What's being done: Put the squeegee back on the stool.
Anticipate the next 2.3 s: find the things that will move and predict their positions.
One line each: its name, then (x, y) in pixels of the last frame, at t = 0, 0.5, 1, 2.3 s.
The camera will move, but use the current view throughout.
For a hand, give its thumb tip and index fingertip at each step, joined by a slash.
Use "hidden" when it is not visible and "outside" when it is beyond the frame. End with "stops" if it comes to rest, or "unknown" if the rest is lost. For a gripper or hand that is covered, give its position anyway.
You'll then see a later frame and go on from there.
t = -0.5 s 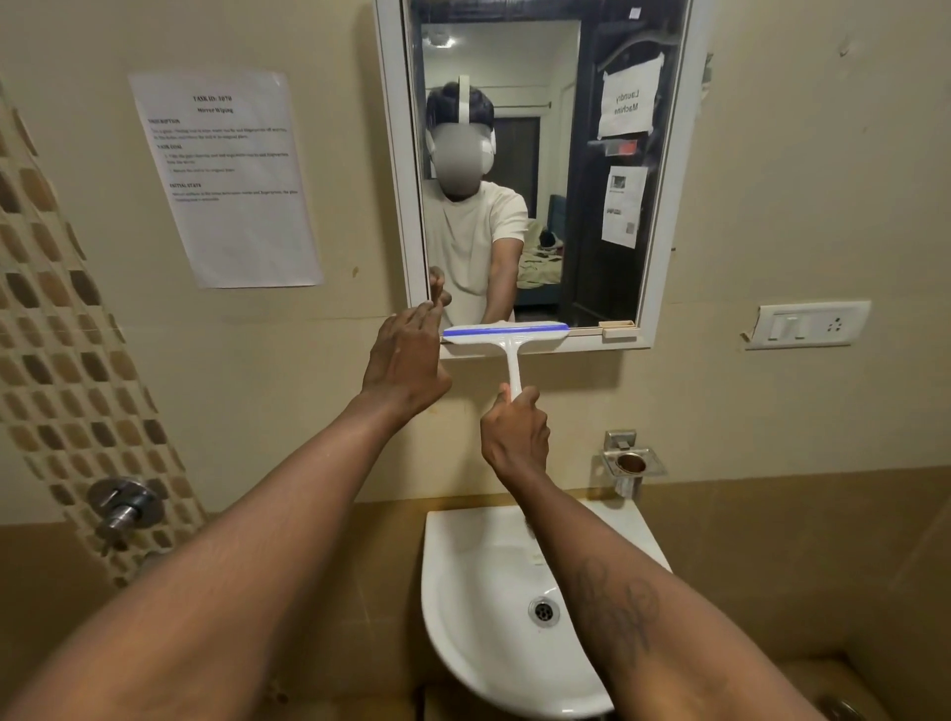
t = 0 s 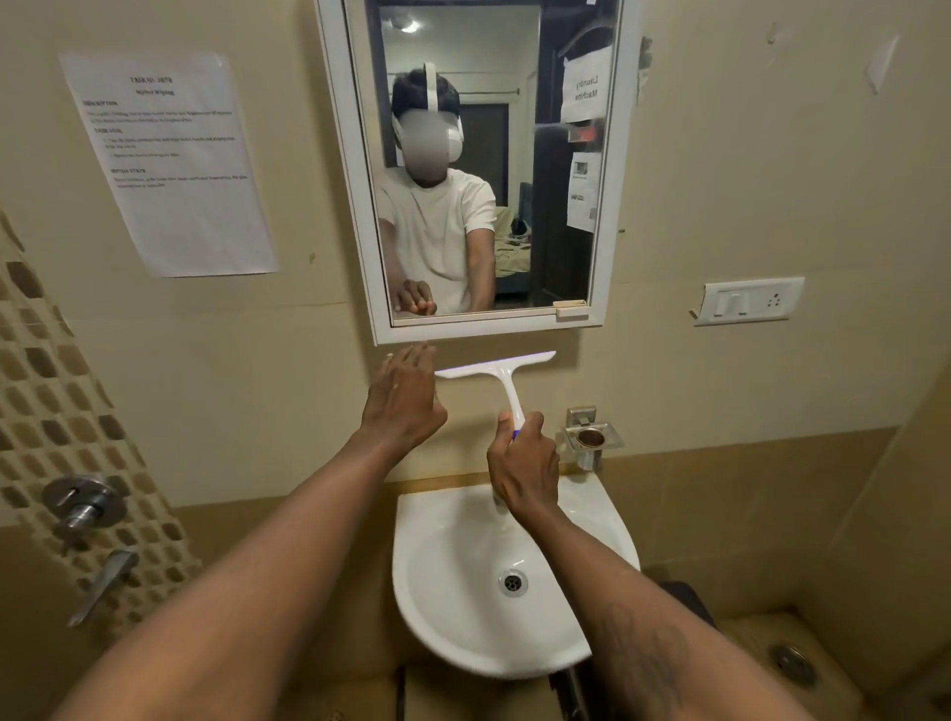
white squeegee with blue blade: (504, 376) (662, 418) (725, 463) (677, 609)
left hand: (428, 394)/(429, 348) (629, 447)/(618, 411) (744, 485)/(716, 465) (664, 634)/(647, 607)
right hand: (507, 413)/(519, 433) (674, 458)/(685, 471) (739, 487)/(743, 493) (684, 627)/(690, 643)

